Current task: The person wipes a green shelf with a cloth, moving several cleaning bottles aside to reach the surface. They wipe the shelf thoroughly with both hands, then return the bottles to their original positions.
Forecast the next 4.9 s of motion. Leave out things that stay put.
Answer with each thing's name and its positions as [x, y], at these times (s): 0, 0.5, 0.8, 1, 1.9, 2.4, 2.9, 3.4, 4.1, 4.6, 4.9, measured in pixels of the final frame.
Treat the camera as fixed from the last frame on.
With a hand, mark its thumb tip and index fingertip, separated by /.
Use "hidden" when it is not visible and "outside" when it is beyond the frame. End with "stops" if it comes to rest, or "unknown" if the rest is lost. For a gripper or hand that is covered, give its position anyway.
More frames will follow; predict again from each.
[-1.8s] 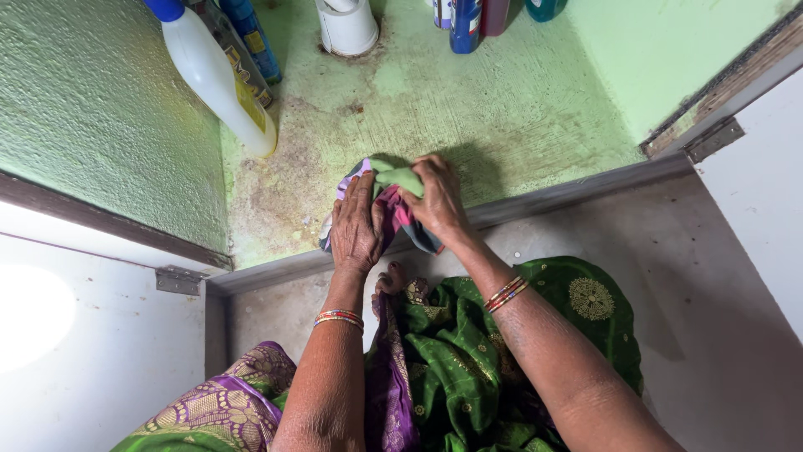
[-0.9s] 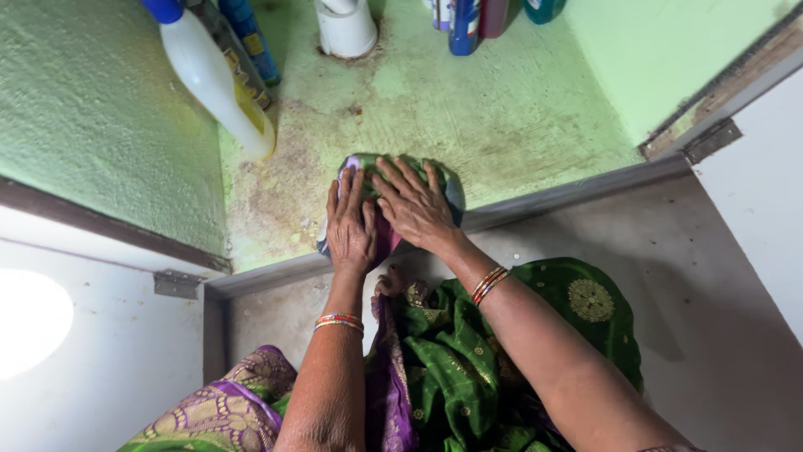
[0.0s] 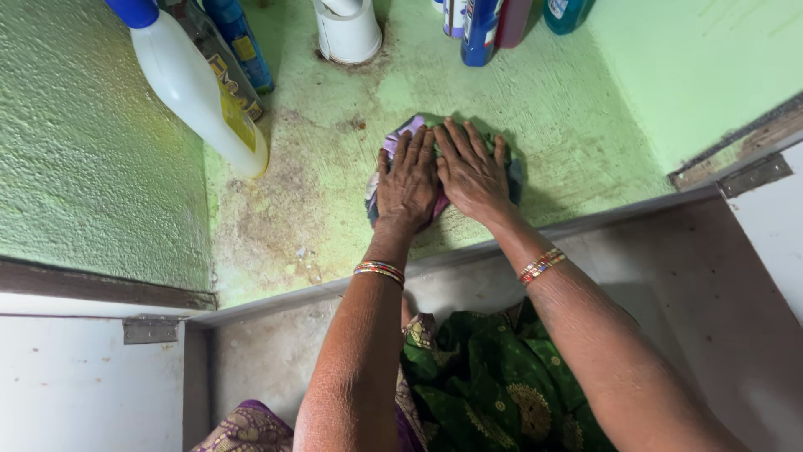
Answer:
multicolored cleaning cloth: [443, 169] [383, 207] [413, 242] [460, 234] [432, 124] [391, 108] [330, 119] [322, 162] [300, 250] [257, 228] [254, 230]
left hand: [436, 167]/[429, 129] [367, 203]/[352, 169] [400, 246]/[386, 206] [451, 238]/[437, 198] [420, 110]/[411, 85] [376, 93]/[369, 73] [314, 107]/[298, 86] [308, 158]/[281, 138] [270, 249]/[249, 229] [227, 211]/[207, 197] [226, 208]/[205, 195]
right hand: [442, 164]/[439, 128] [370, 201]/[365, 164] [407, 244]/[406, 213] [456, 232]/[458, 206] [427, 113]/[433, 83] [384, 93]/[384, 68] [325, 108]/[312, 81] [310, 161]/[292, 134] [294, 256]/[262, 230] [231, 245]/[211, 199] [238, 241]/[212, 196]

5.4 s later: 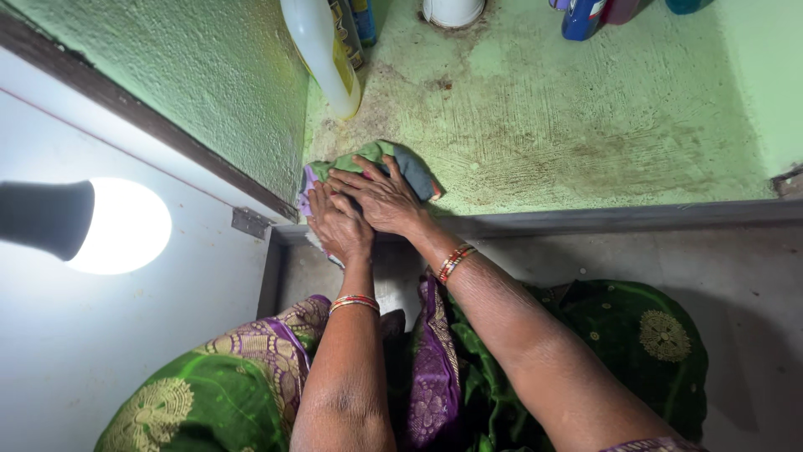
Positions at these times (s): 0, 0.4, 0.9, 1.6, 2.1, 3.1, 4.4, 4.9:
multicolored cleaning cloth: [366, 195] [390, 199] [360, 172] [350, 198] [442, 210] [419, 168] [470, 189] [444, 129]
left hand: [337, 193]/[323, 181] [365, 185]/[355, 173] [359, 139]/[336, 134] [325, 195]/[302, 191] [442, 209]/[416, 184] [405, 154]/[389, 136] [459, 181]/[449, 148] [436, 123]/[423, 95]
right hand: [352, 204]/[333, 184] [382, 205]/[367, 177] [345, 175]/[337, 142] [338, 222]/[319, 203] [428, 236]/[418, 199] [412, 164]/[400, 136] [464, 188]/[462, 154] [442, 131]/[435, 99]

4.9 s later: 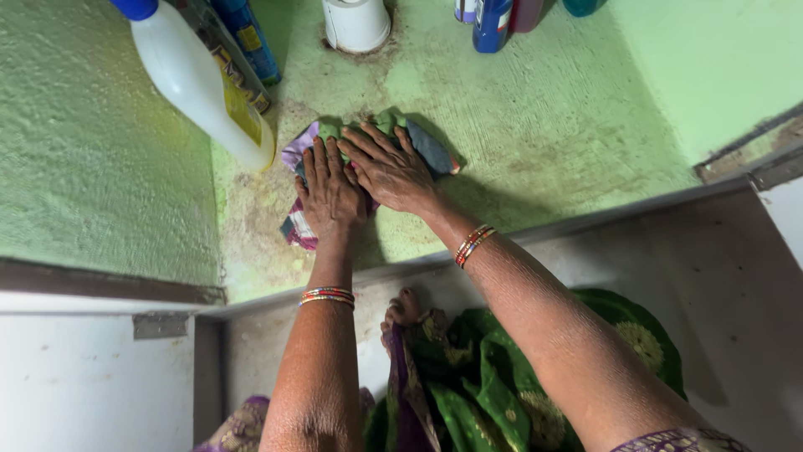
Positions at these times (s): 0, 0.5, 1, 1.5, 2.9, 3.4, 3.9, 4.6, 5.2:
multicolored cleaning cloth: [360, 172] [355, 117] [427, 104] [525, 112] [615, 176] [544, 226] [418, 252] [540, 219] [606, 157]
left hand: [350, 167]/[328, 137] [348, 112]/[328, 86] [419, 94]/[405, 66] [519, 114]/[500, 79] [606, 182]/[603, 140] [539, 236]/[542, 195] [398, 257]/[394, 218] [530, 223]/[520, 186] [602, 149]/[591, 114]
right hand: [358, 175]/[342, 142] [356, 119]/[342, 89] [425, 97]/[418, 70] [520, 105]/[510, 78] [619, 165]/[634, 132] [545, 225]/[568, 189] [403, 250]/[418, 207] [536, 219]/[539, 179] [604, 147]/[616, 111]

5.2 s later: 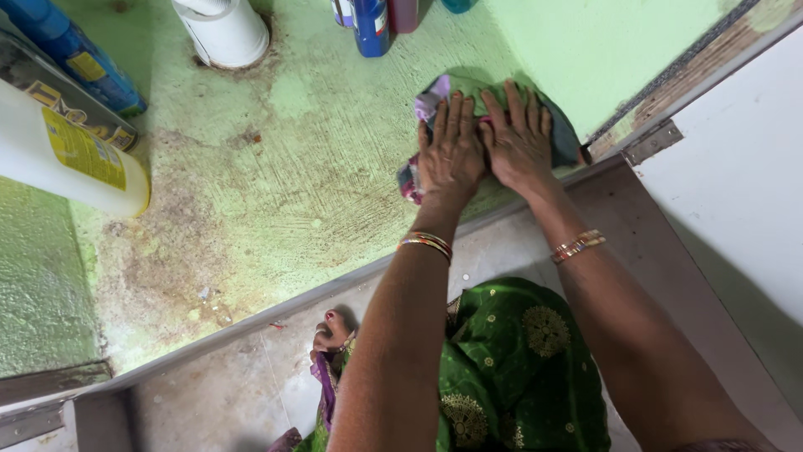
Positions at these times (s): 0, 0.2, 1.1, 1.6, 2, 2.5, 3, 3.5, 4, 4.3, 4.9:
multicolored cleaning cloth: [487, 136] [429, 135] [370, 228] [383, 181] [395, 183] [390, 187] [384, 191] [392, 186] [389, 190] [385, 187] [351, 156]
left hand: [480, 129]/[466, 97] [421, 129]/[406, 97] [355, 230]/[332, 193] [346, 194]/[301, 162] [351, 199]/[338, 181] [353, 196]/[333, 181] [337, 219]/[312, 201] [351, 214]/[327, 193] [385, 200]/[370, 158] [383, 213]/[367, 164] [348, 172]/[327, 125]
right hand: [483, 127]/[487, 91] [425, 124]/[423, 88] [358, 227]/[355, 187] [378, 178]/[381, 143] [388, 175]/[387, 156] [382, 180]/[388, 162] [379, 192]/[381, 170] [391, 181]/[389, 170] [395, 187]/[388, 162] [390, 194]/[379, 159] [352, 158]/[341, 123]

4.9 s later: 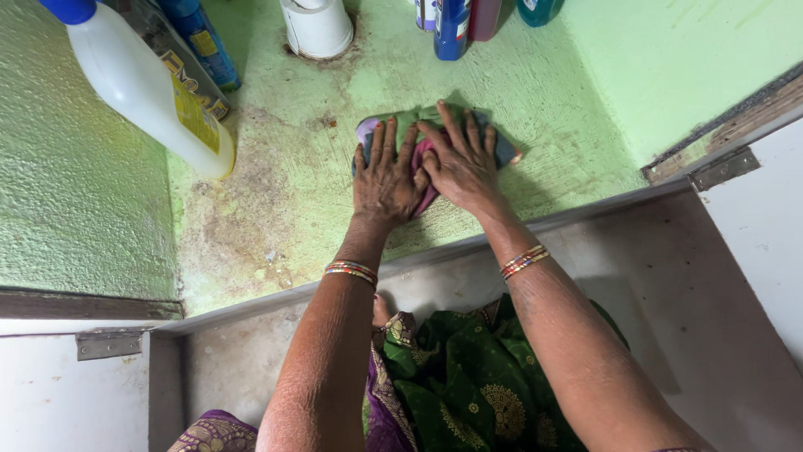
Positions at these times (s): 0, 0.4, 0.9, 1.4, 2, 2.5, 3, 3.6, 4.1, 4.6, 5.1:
multicolored cleaning cloth: [429, 156] [411, 217] [439, 163] [404, 118] [399, 189] [389, 96] [352, 79] [298, 128] [309, 208] [383, 216] [336, 151]
left hand: [424, 170]/[413, 124] [411, 237]/[393, 185] [428, 176]/[421, 135] [396, 123]/[387, 90] [408, 217]/[381, 159] [381, 103]/[372, 68] [346, 88]/[338, 55] [301, 138]/[272, 110] [310, 223]/[281, 189] [369, 231]/[356, 189] [327, 163]/[310, 128]
right hand: [430, 158]/[425, 125] [414, 223]/[408, 182] [436, 165]/[439, 129] [399, 117]/[397, 85] [402, 199]/[395, 164] [386, 94]/[385, 63] [348, 82]/[349, 50] [300, 130]/[281, 107] [309, 214]/[291, 184] [376, 221]/[371, 186] [331, 157]/[324, 123]

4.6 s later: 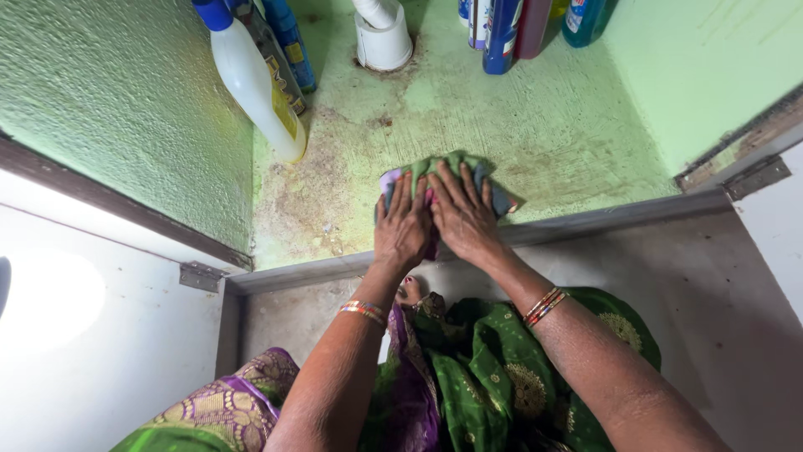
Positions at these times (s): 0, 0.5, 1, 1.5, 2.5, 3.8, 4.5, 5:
multicolored cleaning cloth: [440, 201] [403, 146] [340, 188] [322, 228] [302, 203] [308, 232] [396, 225] [445, 214]
left hand: [426, 213]/[419, 176] [395, 157]/[384, 126] [329, 199]/[315, 174] [308, 227]/[296, 213] [292, 198]/[270, 188] [293, 224]/[274, 214] [400, 224]/[365, 201] [447, 207]/[421, 185]
right hand: [434, 206]/[433, 174] [399, 151]/[396, 122] [336, 198]/[324, 168] [327, 258]/[306, 224] [303, 229]/[282, 192] [320, 260]/[293, 225] [400, 249]/[382, 211] [438, 246]/[436, 199]

